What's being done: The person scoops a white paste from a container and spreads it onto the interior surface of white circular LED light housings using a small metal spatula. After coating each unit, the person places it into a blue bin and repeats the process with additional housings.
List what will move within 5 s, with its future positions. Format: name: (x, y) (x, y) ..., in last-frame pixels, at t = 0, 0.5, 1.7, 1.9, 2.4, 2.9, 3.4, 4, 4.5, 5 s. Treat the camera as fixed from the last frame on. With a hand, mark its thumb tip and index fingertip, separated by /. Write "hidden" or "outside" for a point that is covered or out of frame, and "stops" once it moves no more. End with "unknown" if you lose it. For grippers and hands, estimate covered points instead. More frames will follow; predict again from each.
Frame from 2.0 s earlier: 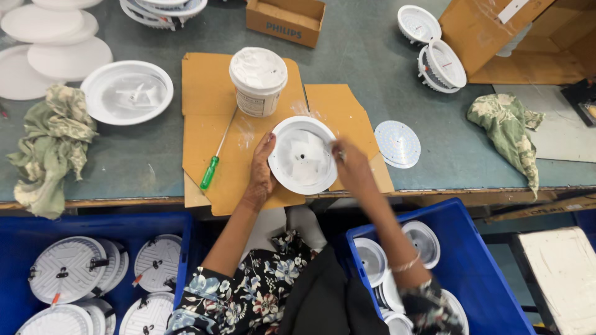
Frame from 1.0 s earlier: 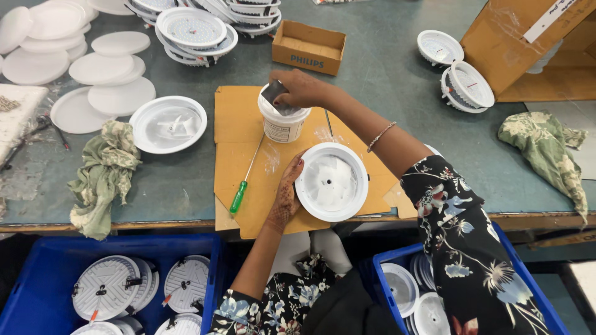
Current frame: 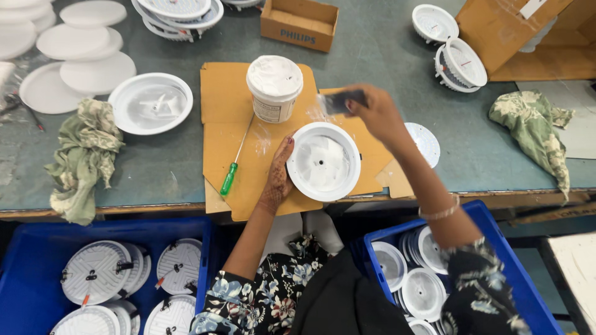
small metal spatula: (341, 101) (319, 154) (352, 150) (345, 140) (332, 203) (346, 173) (352, 159) (353, 171) (320, 191) (324, 198)
white round light housing: (323, 161) (325, 161) (334, 164) (335, 165) (335, 163) (340, 164) (337, 166) stops
left hand: (290, 141)/(302, 133) (293, 143)/(303, 132) (317, 145)/(321, 130) (318, 145)/(323, 131) (312, 136)/(321, 127) (319, 141)/(325, 130) (314, 147)/(317, 133) (310, 150)/(313, 136) stops
right hand: (348, 106)/(343, 95) (322, 175)/(315, 155) (346, 151)/(351, 148) (338, 144)/(343, 144) (335, 204)/(323, 189) (348, 182)/(345, 167) (348, 164)/(348, 151) (350, 176)/(348, 165) (330, 195)/(326, 179) (332, 201)/(327, 187)

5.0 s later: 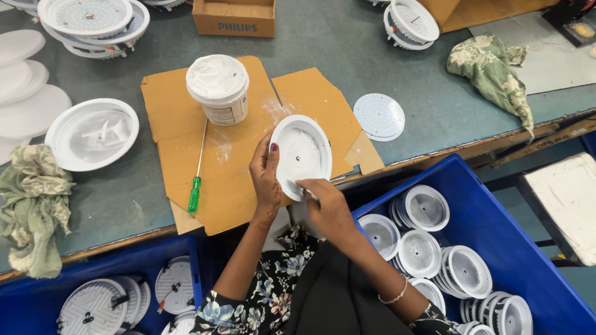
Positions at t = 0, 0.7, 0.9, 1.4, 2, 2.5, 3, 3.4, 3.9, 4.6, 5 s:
small metal spatula: (303, 190) (342, 133) (372, 121) (400, 119) (401, 122) (401, 122) (399, 119) (394, 115) (233, 50) (214, 69) (217, 72)
white round light housing: (301, 157) (299, 144) stops
round LED circuit plate: (379, 115) (379, 115) (379, 115) (379, 115) (377, 114) (381, 76) (242, 135) (213, 148) (216, 150) (211, 147) (209, 149)
left hand: (275, 146)/(278, 130) (262, 129)/(269, 120) (260, 124)/(262, 117) (363, 134)/(352, 103) (377, 139)/(361, 101) (381, 89)/(352, 65) (176, 146)/(228, 112) (161, 168)/(210, 119) (173, 160)/(217, 116) (171, 156)/(214, 118) (173, 155)/(220, 118)
right hand: (311, 190)/(303, 177) (342, 140)/(338, 129) (368, 122)/(367, 112) (397, 129)/(405, 114) (400, 131)/(409, 116) (401, 131)/(408, 116) (400, 127)/(404, 113) (395, 120)/(397, 107) (244, 52)/(239, 46) (216, 75)/(200, 55) (217, 76)/(205, 56)

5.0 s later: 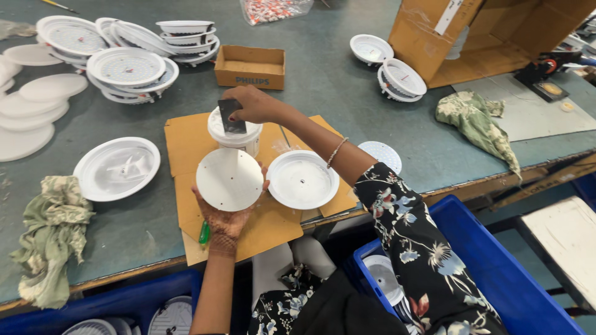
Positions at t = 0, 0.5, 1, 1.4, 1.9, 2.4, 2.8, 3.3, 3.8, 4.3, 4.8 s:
small metal spatula: (232, 116) (231, 118) (237, 113) (238, 109) (252, 130) (238, 187) (257, 179) (242, 173) (248, 159) (243, 176) (243, 204)
round LED circuit plate: (229, 180) (234, 179) (236, 178) (237, 178) (239, 179) (239, 179) (246, 179) (244, 181) (248, 182) (249, 182) (243, 180)
left hand: (188, 188)/(232, 156) (195, 187)/(235, 157) (196, 183)/(242, 157) (197, 184)/(243, 157) (200, 187)/(239, 159) (203, 189)/(240, 167) (210, 183)/(245, 164) stops
right hand: (231, 120)/(223, 103) (229, 118)/(224, 102) (234, 113)/(239, 101) (241, 111)/(245, 101) (261, 135)/(252, 123) (252, 207)/(238, 183) (269, 183)/(258, 172) (250, 175)/(239, 167) (257, 163)/(249, 153) (255, 179)/(245, 171) (254, 202)/(239, 193)

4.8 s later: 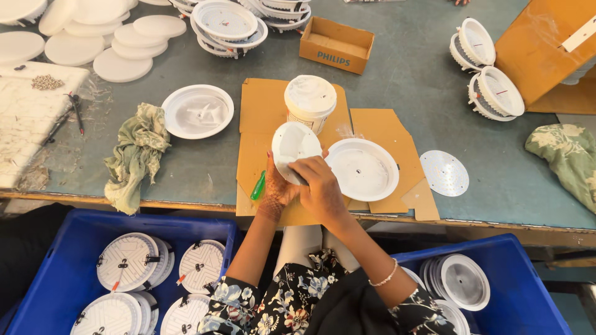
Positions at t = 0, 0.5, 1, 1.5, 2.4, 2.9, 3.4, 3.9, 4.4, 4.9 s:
small metal spatula: (292, 174) (283, 169) (306, 149) (316, 149) (324, 159) (328, 159) (339, 155) (311, 149) (323, 167) (311, 168)
round LED circuit plate: (296, 152) (290, 152) (278, 150) (273, 148) (276, 153) (283, 158) (293, 159) stops
left hand: (267, 150)/(302, 142) (260, 155)/(293, 145) (240, 145)/(278, 133) (235, 145)/(275, 129) (238, 148)/(275, 133) (243, 147)/(282, 133) (255, 159)/(295, 142) (263, 158)/(293, 148) (266, 158)/(299, 133) (290, 174)/(284, 132)
right hand: (303, 175)/(292, 162) (295, 180)/(285, 159) (308, 158)/(303, 146) (310, 153)/(309, 147) (321, 164)/(320, 160) (326, 161)/(324, 156) (345, 162)/(338, 151) (329, 163)/(315, 145) (329, 176)/(321, 163) (317, 178)/(314, 164)

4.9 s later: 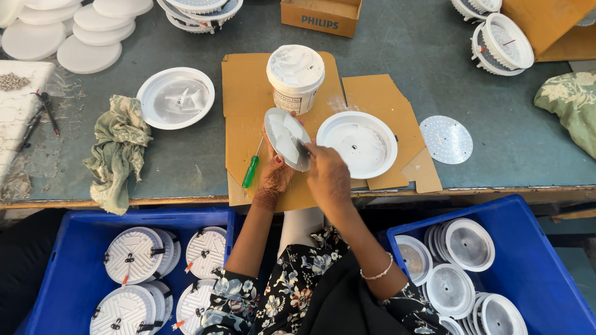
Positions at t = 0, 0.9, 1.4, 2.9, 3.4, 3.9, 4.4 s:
small metal spatula: (305, 148) (314, 152) (317, 143) (314, 115) (285, 133) (319, 129) (315, 149)
left hand: (283, 157)/(273, 112) (286, 156)/(272, 114) (288, 157)/(273, 111) (278, 158)/(290, 134) (277, 157)/(295, 129) (257, 147)/(290, 124) (238, 137)/(282, 112)
right hand: (313, 157)/(308, 144) (314, 158)/(314, 148) (315, 150)/(320, 143) (307, 122)/(312, 118) (290, 143)/(287, 131) (331, 137)/(325, 126) (341, 165)/(328, 150)

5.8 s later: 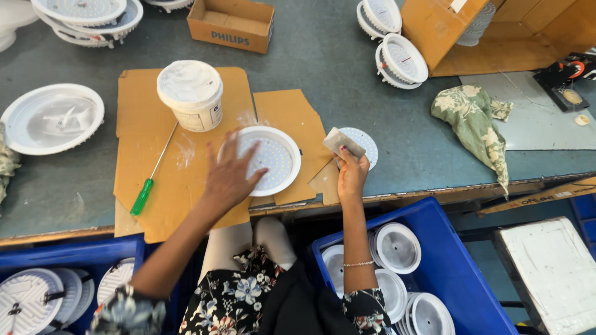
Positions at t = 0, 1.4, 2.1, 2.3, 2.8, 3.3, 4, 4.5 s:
small metal spatula: (343, 143) (333, 147) (399, 250) outside outside outside outside (409, 193)
white round light housing: hidden hidden outside outside outside outside outside (376, 182)
left hand: (265, 171)/(254, 142) (261, 153)/(270, 146) (210, 160)/(217, 157) (201, 150)/(206, 149) (202, 151)/(205, 152) (216, 158)/(221, 155) (225, 167)/(233, 163) (206, 157)/(238, 146)
right hand: (345, 148)/(345, 143) (333, 149)/(334, 144) (400, 256)/(404, 251) outside outside outside outside (414, 203)/(414, 190)

